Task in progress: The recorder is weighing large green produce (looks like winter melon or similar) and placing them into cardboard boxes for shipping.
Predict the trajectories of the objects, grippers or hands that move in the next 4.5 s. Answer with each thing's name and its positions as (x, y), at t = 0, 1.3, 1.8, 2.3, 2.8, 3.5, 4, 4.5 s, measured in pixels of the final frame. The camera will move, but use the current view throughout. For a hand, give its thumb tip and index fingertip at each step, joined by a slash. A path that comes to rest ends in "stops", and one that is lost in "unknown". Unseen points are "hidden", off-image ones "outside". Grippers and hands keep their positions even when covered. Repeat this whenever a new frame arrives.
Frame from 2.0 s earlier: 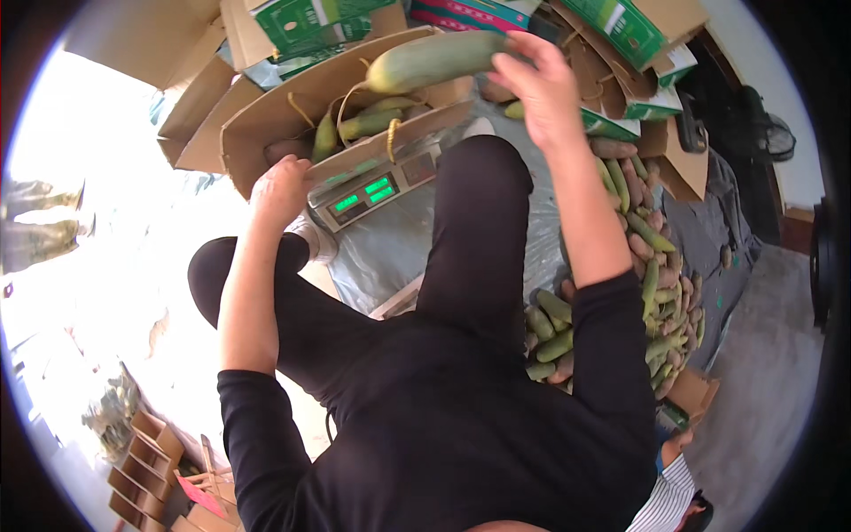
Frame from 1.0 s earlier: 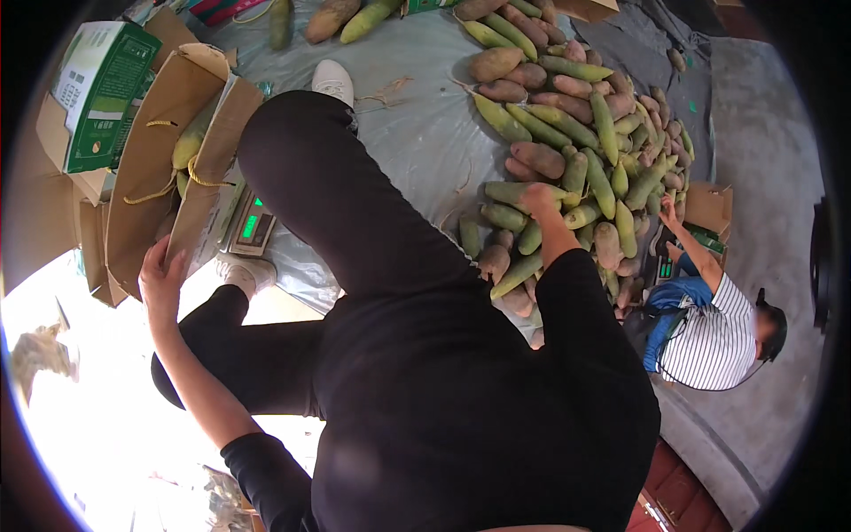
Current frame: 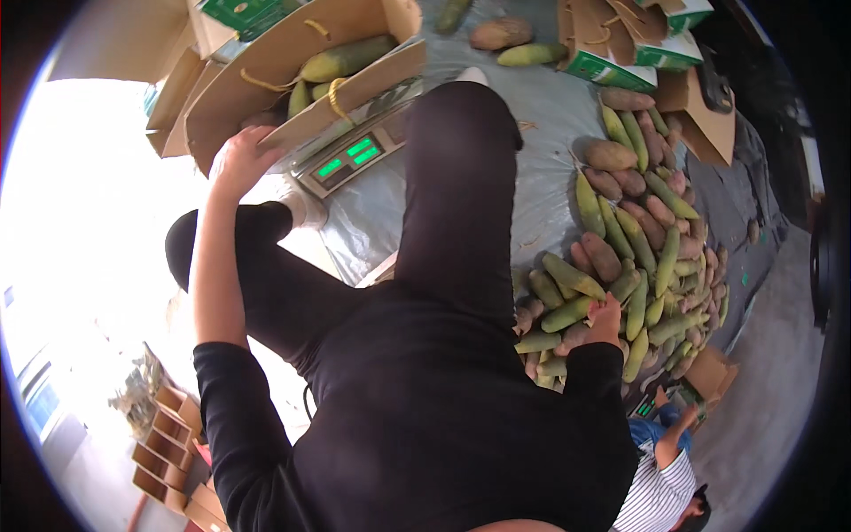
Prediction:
long tapered green radish: (573, 277) (662, 203) (678, 191) (674, 195) (660, 146) outside (322, 94) (322, 94)
left hand: (280, 151)/(276, 132) (197, 298)/(197, 291) (222, 290)/(221, 288) (351, 251)/(343, 236) (364, 261)/(357, 253) (203, 172)/(189, 155) (223, 154)/(203, 133) (207, 142)/(192, 119)
right hand: (612, 293)/(607, 296) (666, 204)/(662, 201) (693, 182)/(692, 182) (686, 190)/(686, 189) (676, 138)/(674, 139) outside (507, 21)/(500, 14) (553, 248)/(550, 249)

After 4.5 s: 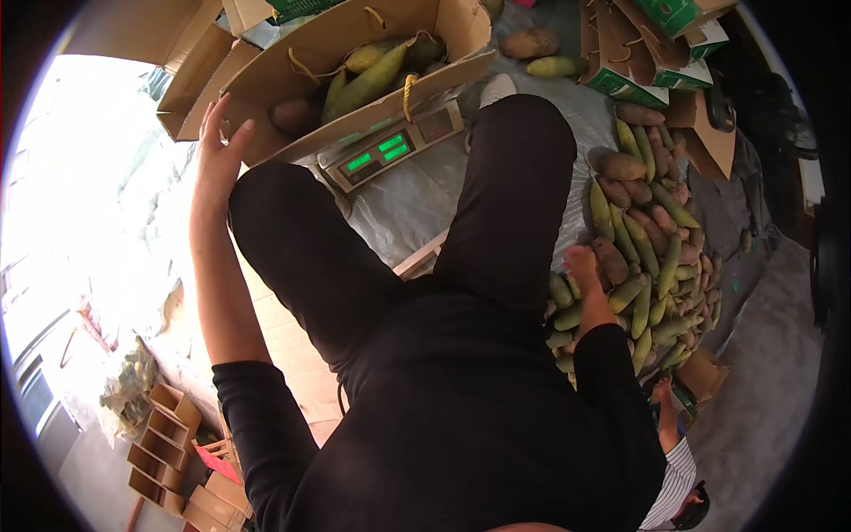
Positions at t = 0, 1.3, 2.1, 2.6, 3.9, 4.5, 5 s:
green cardboard box with yellow rope handles: (356, 80) (367, 67) (279, 96) (235, 282) (283, 332) (274, 365) hidden
left hand: (247, 121)/(228, 95) (265, 134)/(254, 140) (214, 189)/(217, 192) (220, 353)/(224, 358) (328, 266)/(317, 259) (318, 337)/(308, 324) (235, 177)/(235, 164)
right hand: (568, 251)/(564, 252) (511, 26)/(534, 42) (360, 7)/(380, 5) (253, 224)/(256, 219) (454, 65)/(458, 68) (451, 75)/(452, 74) outside

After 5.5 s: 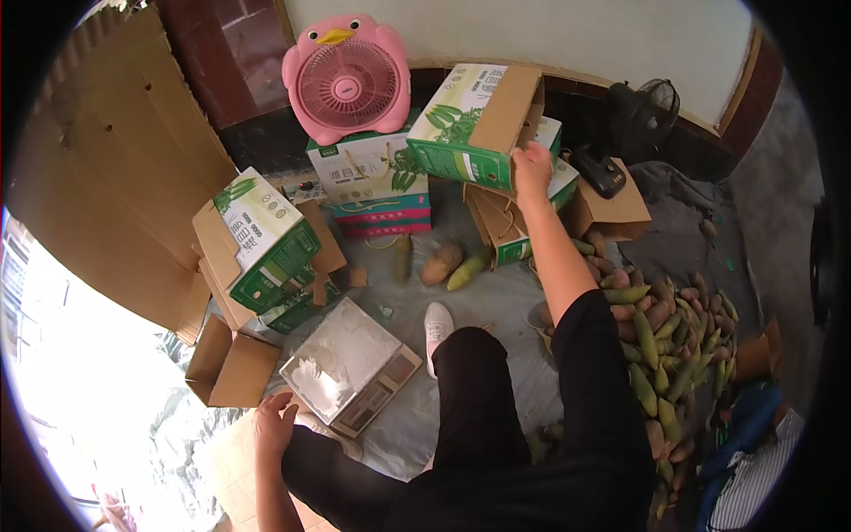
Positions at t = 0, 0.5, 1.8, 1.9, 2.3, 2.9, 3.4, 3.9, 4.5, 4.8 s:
green cardboard box with yellow rope handles: (475, 122) (471, 126) (275, 306) (278, 312) (294, 343) (325, 346) (322, 343) (313, 341) (306, 350) (310, 352)
left hand: (293, 409)/(289, 397) (297, 407)/(292, 397) (285, 428)/(278, 416) (285, 430)/(278, 418) (283, 439)/(276, 428) (274, 430)/(266, 415) (281, 426)/(276, 399) (302, 398)/(295, 375) (303, 401)/(295, 394) (302, 402)/(295, 398)
right hand: (512, 149)/(522, 144) (492, 135)/(491, 138) (397, 311)/(390, 307) (388, 319)/(382, 315) (358, 336)/(356, 334) (388, 302)/(383, 296) (540, 397)/(541, 400) (573, 429)/(575, 431) (606, 426)/(604, 433) (603, 426)/(601, 431)

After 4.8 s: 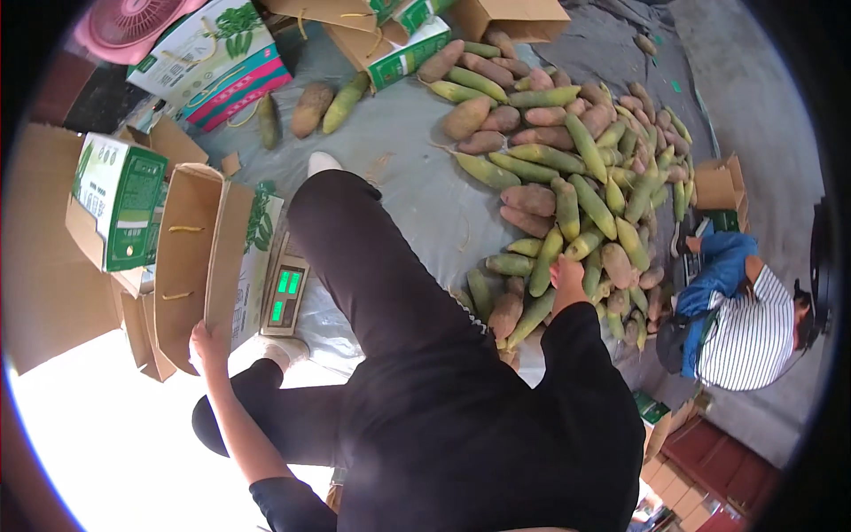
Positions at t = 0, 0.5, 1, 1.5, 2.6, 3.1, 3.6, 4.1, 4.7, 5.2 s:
green cardboard box with yellow rope handles: (210, 266) (208, 261) (206, 261) (205, 272) (213, 267) (221, 259) (219, 251) (210, 268) stops
yellow-green radish: (584, 243) (590, 231) (515, 160) (141, 263) hidden hidden hidden hidden (229, 290) (229, 290)
plump reddish-brown radish: (505, 314) (505, 314) (505, 314) (505, 314) (505, 314) (505, 314) (533, 308) (511, 271) (280, 131) (230, 228)
left hand: (216, 328)/(210, 326) (222, 328)/(216, 321) (226, 320)/(224, 314) (225, 324)/(227, 316) (220, 327)/(212, 319) (223, 321)/(219, 315) (233, 311)/(226, 305) (234, 327)/(229, 320) (238, 329)/(236, 322) (241, 327)/(239, 322)
right hand: (560, 253)/(560, 259) (589, 232)/(588, 239) (544, 147)/(544, 154) (144, 218)/(159, 220) (483, 198)/(484, 203) (499, 295)/(500, 282) (523, 324)/(515, 310) (510, 292)/(509, 269) (297, 138)/(285, 89) (236, 234)/(214, 229)

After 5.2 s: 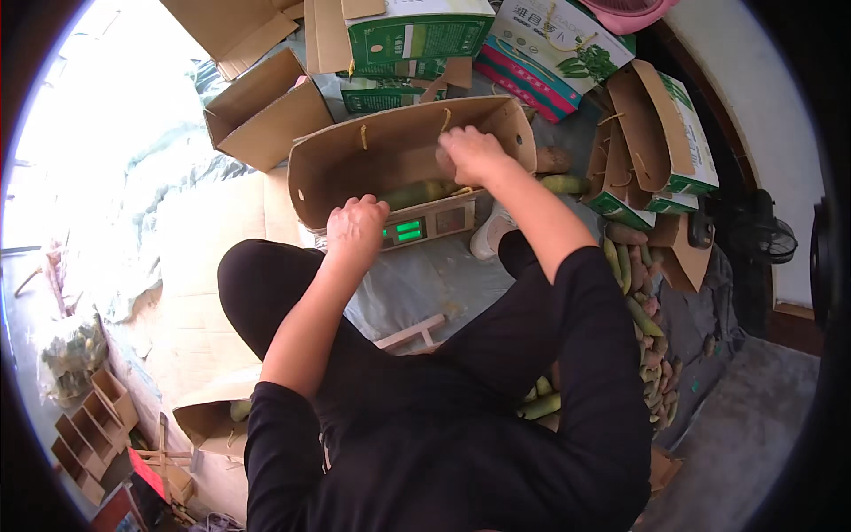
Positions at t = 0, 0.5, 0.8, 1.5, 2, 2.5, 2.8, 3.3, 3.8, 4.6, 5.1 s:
short green radish: (518, 386) (518, 386) (518, 386) (518, 386) hidden hidden hidden (609, 172) (397, 170) stops
left hand: (371, 224)/(375, 219) (363, 213)/(369, 212) (363, 206)/(364, 190) (366, 204)/(362, 190) (364, 210)/(365, 196) (367, 210)/(371, 201) (360, 212)/(368, 207) (367, 211)/(374, 206) (370, 213)/(379, 209) (358, 208)/(357, 193) (362, 207)/(364, 193)
right hand: (456, 169)/(443, 141) (552, 145)/(552, 121) (576, 270)/(580, 259) (489, 376)/(500, 360) (487, 372)/(498, 359) (485, 361)/(489, 358) (513, 349)/(523, 339) (632, 195)/(656, 167) (435, 153)/(434, 111) (489, 346)/(498, 335) (453, 358)/(457, 346)

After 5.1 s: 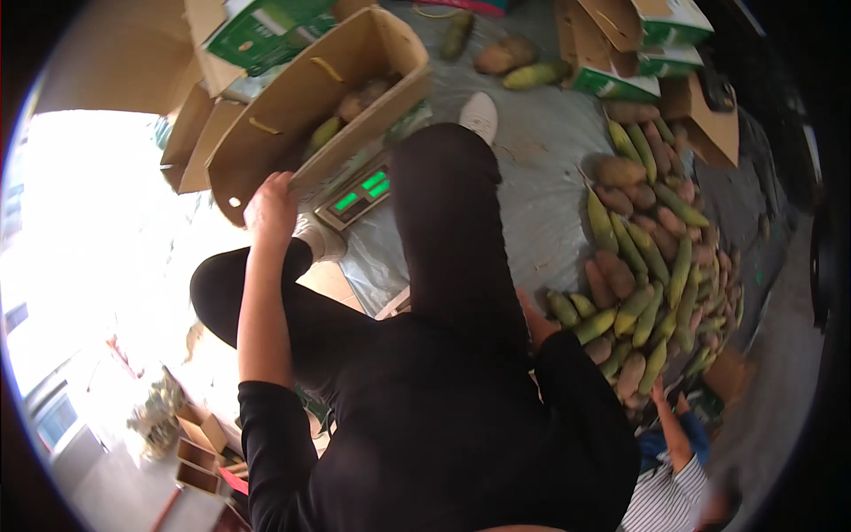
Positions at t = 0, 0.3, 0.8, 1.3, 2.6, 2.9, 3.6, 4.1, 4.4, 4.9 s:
green cardboard box with yellow rope handles: (319, 113) (317, 118) (311, 126) (307, 130) (308, 128) (305, 134) (313, 129) (332, 125) (339, 127) (327, 122)
long green radish with yellow patch: hidden hidden hidden hidden (617, 127) (434, 1) (368, 126) (368, 126) (368, 126) hidden
left hand: (293, 190)/(291, 177) (302, 192)/(301, 181) (303, 194)/(309, 181) (318, 184)/(321, 178) (313, 188)/(315, 181) (309, 192)/(312, 183) (308, 191)/(314, 185) (308, 190)/(307, 173) (308, 187)/(308, 173) (293, 189)/(289, 175)
right hand: (478, 299)/(480, 284) (480, 297)/(481, 280) (479, 300)/(477, 284) (477, 296)/(471, 282) (661, 137)/(674, 151) outside (407, 36)/(414, 32) (610, 224)/(609, 222) (587, 306)/(590, 309) (584, 326)/(588, 335)

